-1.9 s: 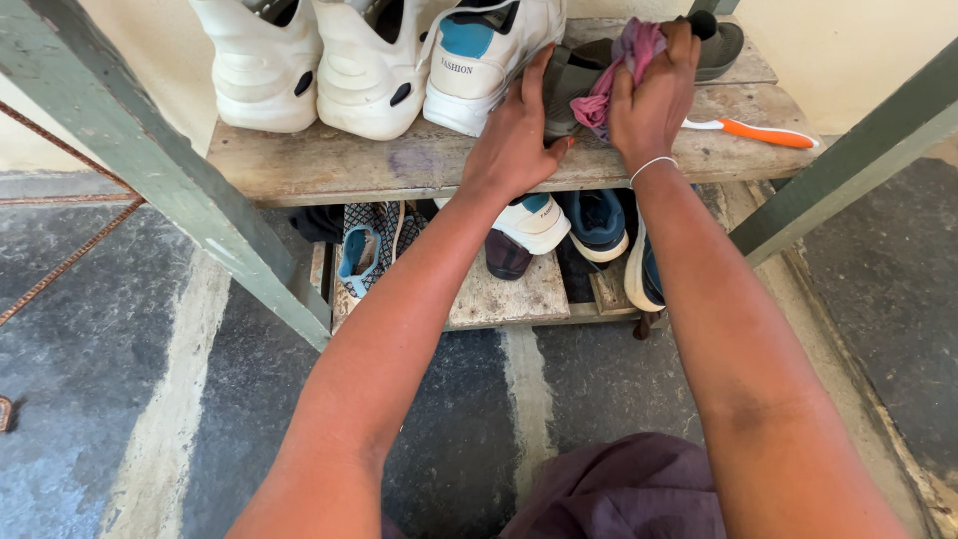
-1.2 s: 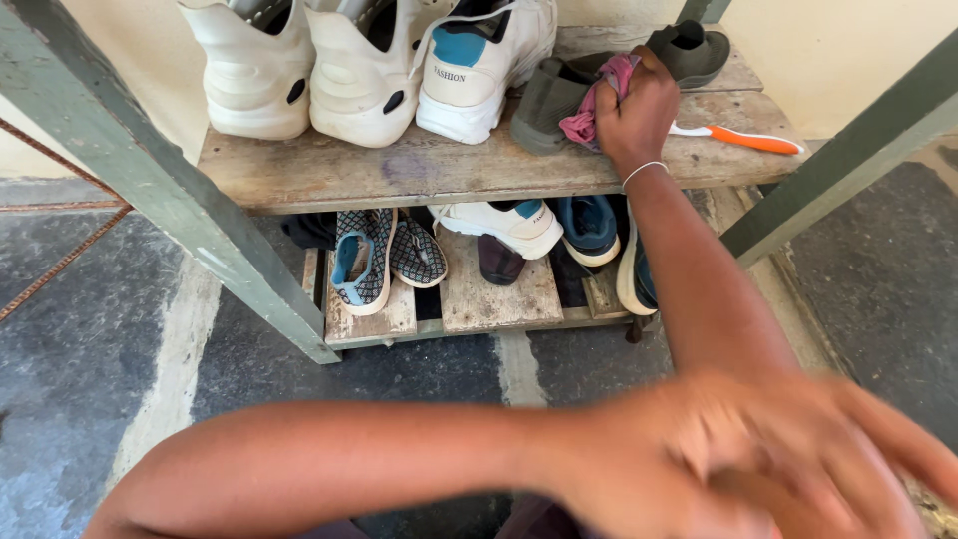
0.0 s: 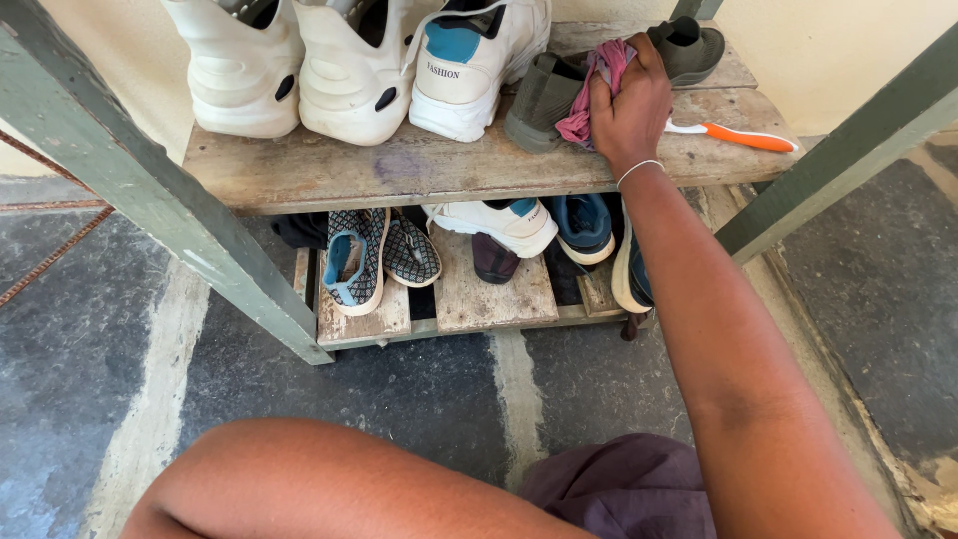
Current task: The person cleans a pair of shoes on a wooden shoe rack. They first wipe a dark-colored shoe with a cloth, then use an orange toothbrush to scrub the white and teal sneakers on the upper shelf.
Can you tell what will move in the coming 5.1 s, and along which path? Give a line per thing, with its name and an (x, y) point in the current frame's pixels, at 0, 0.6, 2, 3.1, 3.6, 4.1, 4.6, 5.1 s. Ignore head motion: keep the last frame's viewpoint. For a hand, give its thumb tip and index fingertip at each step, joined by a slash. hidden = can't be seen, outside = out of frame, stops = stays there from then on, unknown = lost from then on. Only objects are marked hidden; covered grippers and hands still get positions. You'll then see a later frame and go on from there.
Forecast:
dark olive slip-on shoe: (549, 96) (544, 94) (544, 98) (568, 57) (549, 52) (574, 58) (582, 57) (584, 61)
pink and purple cloth: (597, 87) (594, 74) (570, 77) (598, 57) (614, 50) (632, 39) (616, 88) (617, 88)
left hand: (769, 480)/(807, 448) (628, 191)/(613, 185) (548, 154)/(532, 51) (553, 156)/(541, 109) (544, 146)/(525, 103) (541, 150)/(534, 127) (535, 150)/(530, 125) (514, 139)/(515, 128)
right hand: (598, 77)/(617, 69) (575, 88)/(593, 65) (551, 87)/(587, 50) (599, 68)/(613, 46) (592, 58)/(610, 88) (611, 49)/(626, 52) (629, 39)/(615, 76) (645, 52)/(644, 45)

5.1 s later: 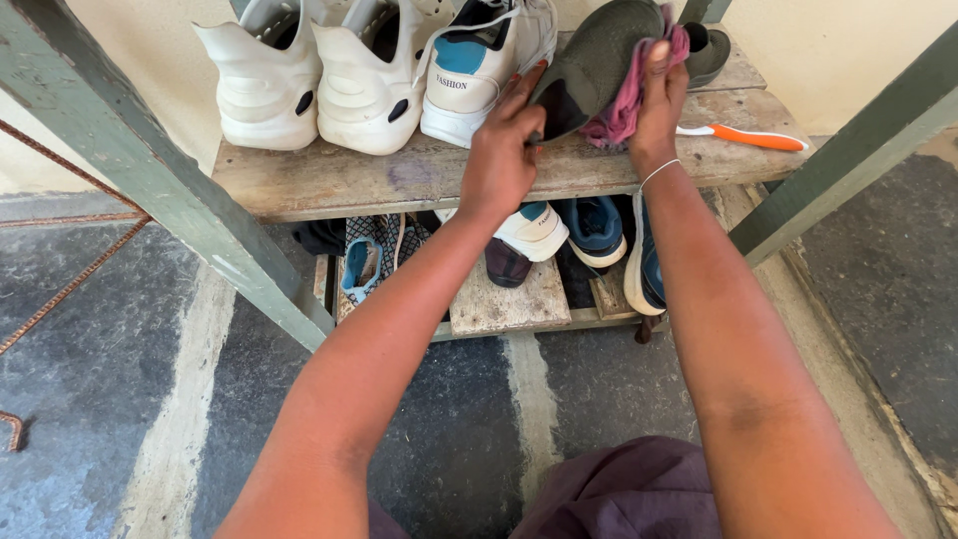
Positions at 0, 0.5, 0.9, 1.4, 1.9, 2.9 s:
dark olive slip-on shoe: (594, 67) (592, 73) (599, 73) (594, 74) (561, 65) (561, 83)
dark olive slip-on shoe: (704, 54) (704, 54) (704, 54) (704, 54) (704, 54) (655, 71)
pink and purple cloth: (629, 93) (620, 103) (626, 107) (624, 100) (656, 66) (670, 93)
left hand: (525, 146)/(526, 135) (521, 143)/(531, 139) (524, 141)/(536, 137) (520, 144)/(553, 102) (557, 134)/(538, 83) (550, 141)/(530, 55)
right hand: (656, 57)/(656, 50) (626, 53)/(631, 87) (675, 48)/(661, 50) (653, 47)/(629, 53) (614, 68)/(667, 39) (665, 39)/(720, 17)

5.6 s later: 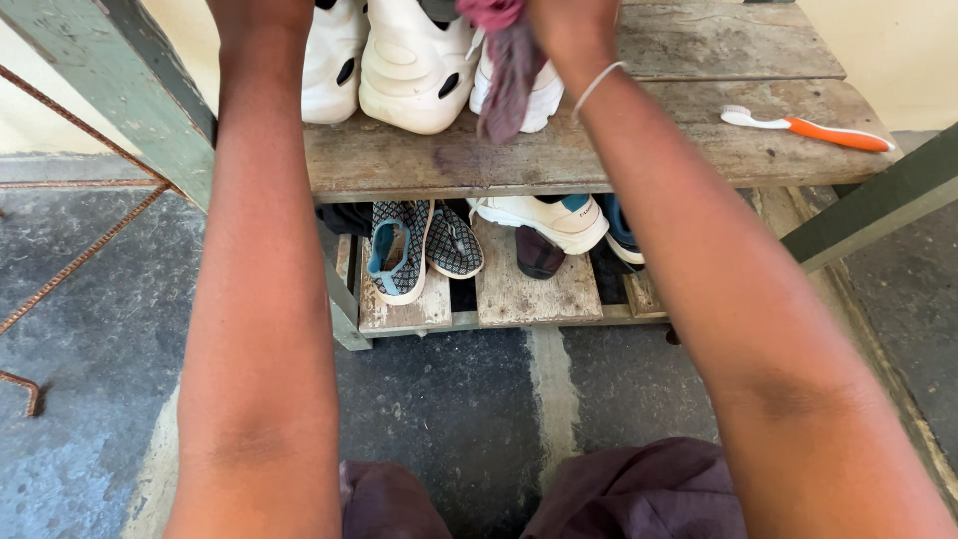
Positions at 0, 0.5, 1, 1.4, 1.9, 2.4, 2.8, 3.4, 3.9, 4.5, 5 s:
pink and purple cloth: hidden hidden (650, 90) (812, 49) (818, 29) (830, 26) (821, 25) (848, 17) (801, 42) (850, 16) (854, 9)
white and teal sneaker: (545, 220) (545, 220) (545, 220) (546, 216) (547, 211) (561, 221) (671, 320) (765, 121) (667, 71) (660, 74) (662, 62)

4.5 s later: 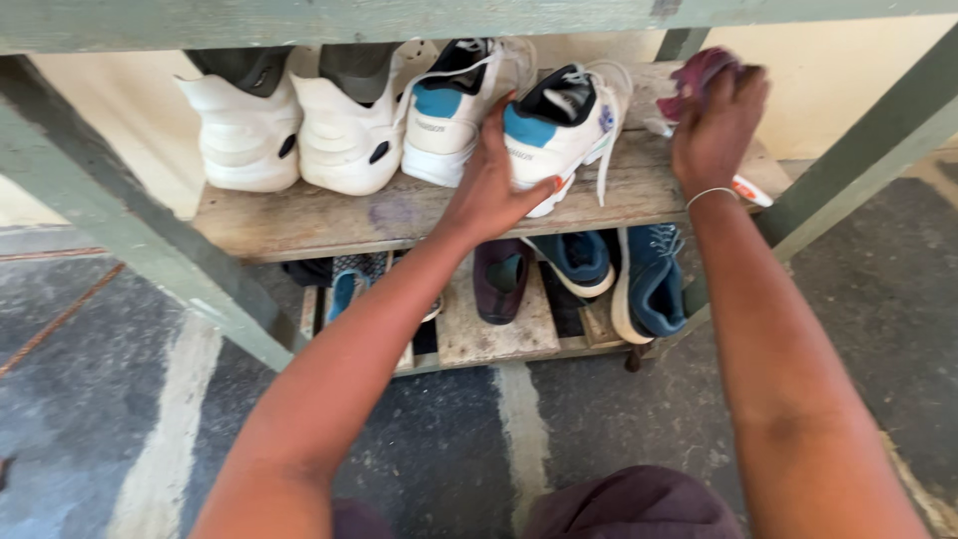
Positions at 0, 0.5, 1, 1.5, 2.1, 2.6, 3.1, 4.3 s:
pink and purple cloth: (698, 84) (707, 75) (698, 131) stops
orange and white toothbrush: (739, 184) (739, 184) (717, 170) (696, 164) (597, 192) (597, 204) (592, 202) (586, 171)
right hand: (693, 107)/(718, 75) (702, 83)/(768, 46) (719, 177)/(742, 151) (717, 212)/(718, 172) (586, 247)/(605, 213) (579, 249)/(599, 214) (578, 247)/(600, 208) (588, 212)/(600, 181)

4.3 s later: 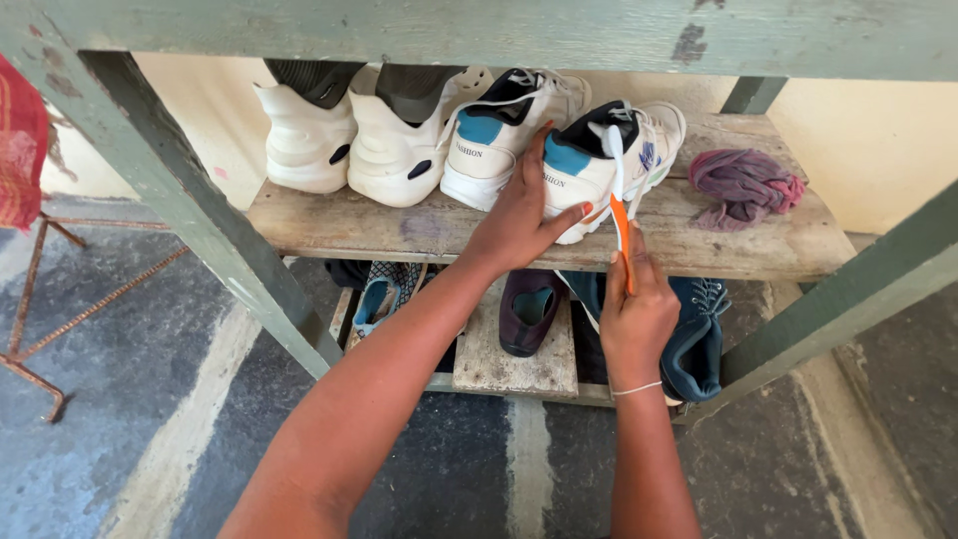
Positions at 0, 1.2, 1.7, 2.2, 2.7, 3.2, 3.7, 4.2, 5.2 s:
white and teal sneaker: (606, 162) (604, 162) (605, 160) (585, 151) (594, 149) (593, 157) (593, 155) (600, 157) (610, 147)
orange and white toothbrush: (618, 211) (629, 231) (623, 214) (632, 203) (655, 120) (624, 119) (606, 127) (651, 118) (714, 140)
left hand: (589, 209)/(542, 122) (586, 207)/(538, 122) (585, 206)/(539, 118) (581, 196)/(533, 111) (591, 199)/(545, 109) (596, 202)/(544, 112) (596, 204)/(547, 113) (600, 208)/(552, 116) (555, 205)/(626, 169)
right hand: (618, 253)/(634, 222) (625, 268)/(644, 242) (627, 256)/(645, 227) (630, 234)/(648, 209) (674, 147)/(664, 106) (644, 130)/(664, 128) (637, 127)/(628, 127) (672, 117)/(682, 117) (739, 166)/(731, 138)

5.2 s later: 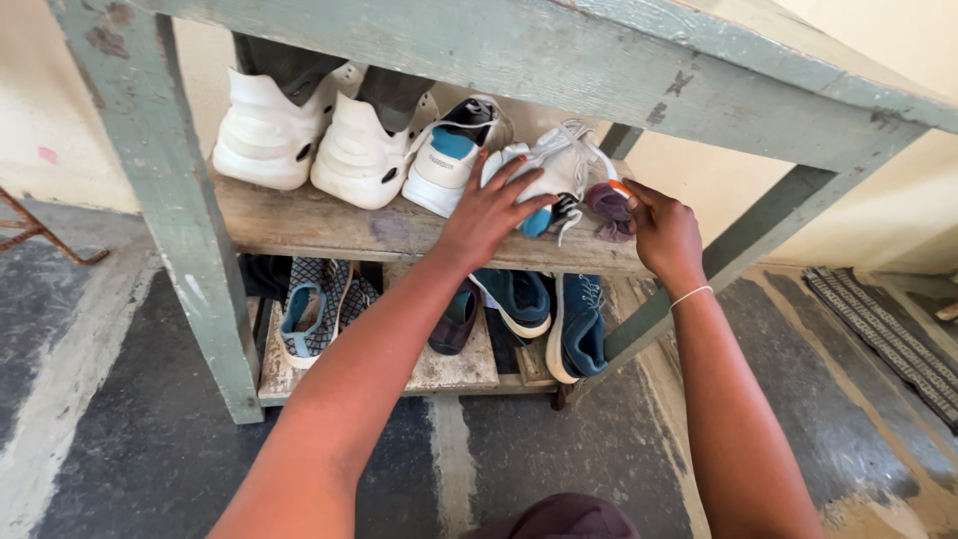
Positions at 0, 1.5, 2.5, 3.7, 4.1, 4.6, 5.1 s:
orange and white toothbrush: (615, 183) (548, 214) (548, 194) (541, 186) (543, 187) (510, 229) (531, 219)
left hand: (495, 218)/(553, 195) (502, 235)/(512, 156) (494, 227)/(519, 173) stops
right hand: (628, 202)/(622, 182) (560, 242)/(554, 220) (534, 216)/(548, 213) (522, 216)/(526, 221) (519, 222)/(534, 220) (487, 276)/(519, 240) (511, 260)/(534, 229)

